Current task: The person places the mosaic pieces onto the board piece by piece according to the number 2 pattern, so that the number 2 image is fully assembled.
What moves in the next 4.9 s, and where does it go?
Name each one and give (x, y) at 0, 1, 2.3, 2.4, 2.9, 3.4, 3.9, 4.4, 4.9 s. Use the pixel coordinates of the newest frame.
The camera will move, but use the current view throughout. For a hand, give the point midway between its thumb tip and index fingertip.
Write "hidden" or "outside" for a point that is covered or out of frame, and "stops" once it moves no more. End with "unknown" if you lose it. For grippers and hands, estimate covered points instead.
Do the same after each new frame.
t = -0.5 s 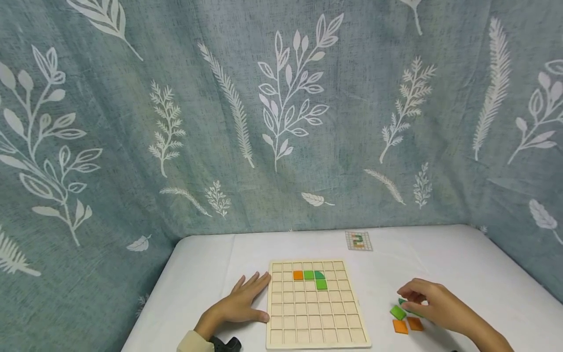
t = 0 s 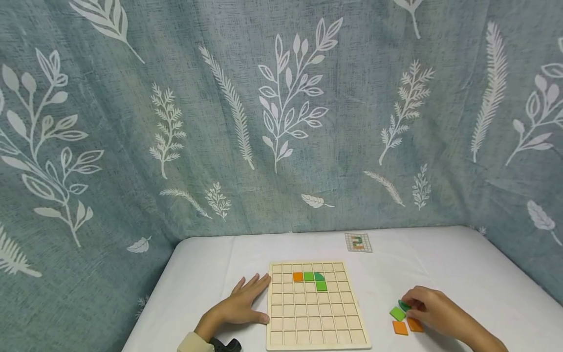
dark green quarter-circle tile: (404, 305) (399, 299) (359, 285) (356, 285) (338, 288) (327, 294) (324, 298) stops
right hand: (405, 305) (399, 297) (360, 283) (357, 283) (340, 285) (328, 291) stops

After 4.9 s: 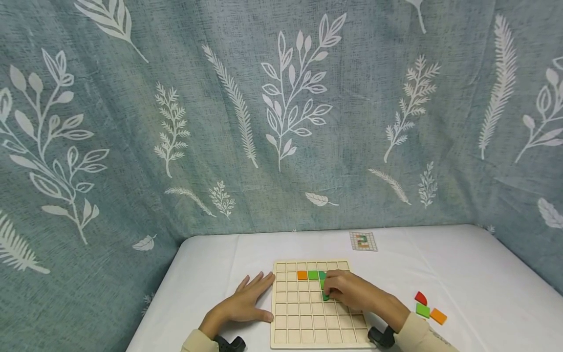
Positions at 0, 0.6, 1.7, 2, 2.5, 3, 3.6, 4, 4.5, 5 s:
light green square tile: (423, 310) (423, 310) (423, 310) (423, 310) (421, 310) (421, 309) (421, 307) (420, 305) (406, 297) (366, 286)
right hand: (332, 294) (332, 293) (391, 296) (417, 302) (422, 308) (421, 308) (420, 307) (419, 303) (404, 295) (368, 283)

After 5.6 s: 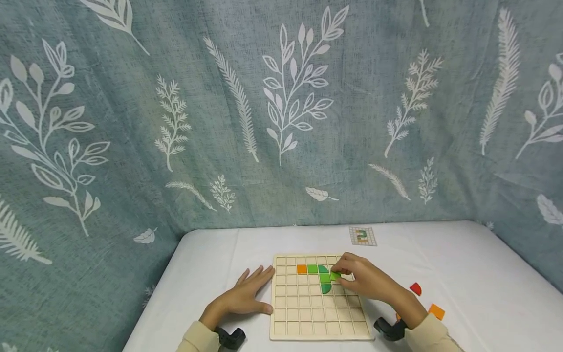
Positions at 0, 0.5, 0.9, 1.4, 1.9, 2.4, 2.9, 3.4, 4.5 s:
light green square tile: (335, 276) (322, 280) (316, 286) stops
right hand: (339, 273) (324, 277) (319, 282) (319, 286) (318, 287) (318, 288) (332, 267) (397, 267) (413, 284)

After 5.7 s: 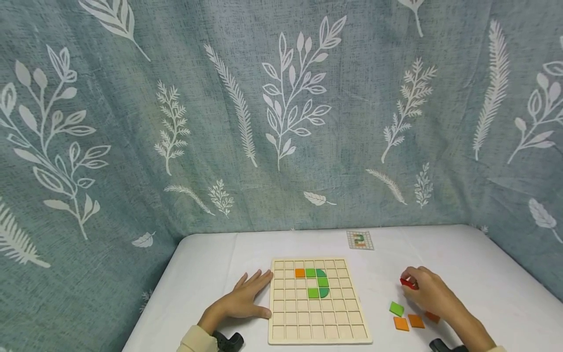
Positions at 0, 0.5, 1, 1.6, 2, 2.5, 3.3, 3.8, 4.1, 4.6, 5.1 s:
red quarter-circle tile: (407, 283) (387, 277) (357, 275) (330, 279) (317, 281) (306, 287) (302, 292) stops
right hand: (404, 280) (385, 276) (359, 273) (334, 278) (322, 281) (310, 286) (306, 291) (305, 292) (305, 293) (306, 293) (313, 285)

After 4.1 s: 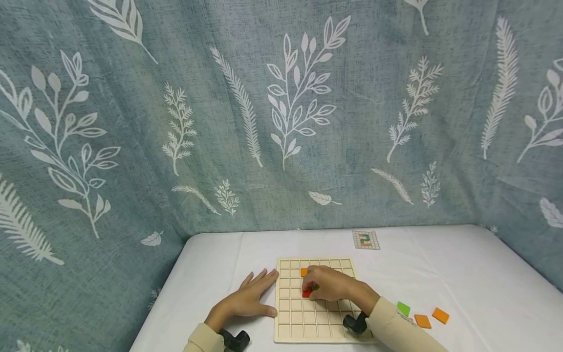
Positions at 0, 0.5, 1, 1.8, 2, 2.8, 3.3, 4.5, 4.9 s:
light green square tile: (404, 308) (404, 308) (404, 308) (404, 308) (404, 308) (404, 308) (404, 308) (396, 306) (372, 290)
right hand: (310, 292) (311, 292) (319, 284) (384, 297) (395, 299) (422, 316) (420, 317) (394, 305) (371, 288)

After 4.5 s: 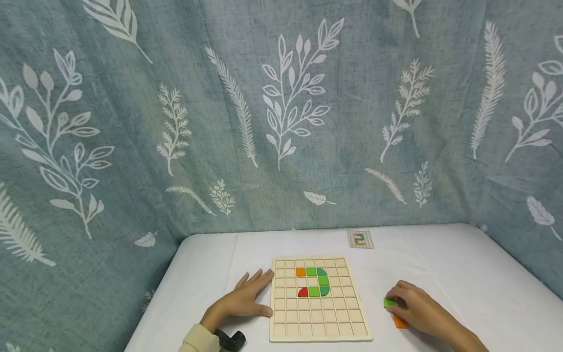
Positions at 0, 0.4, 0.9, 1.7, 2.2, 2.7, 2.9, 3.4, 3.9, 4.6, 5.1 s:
light green square tile: (390, 303) (366, 288) (331, 282) (299, 295) (299, 300) (301, 301) stops
right hand: (387, 302) (365, 287) (332, 281) (302, 293) (301, 298) (304, 300) (304, 301) (306, 300) (305, 300) (337, 294) (380, 301)

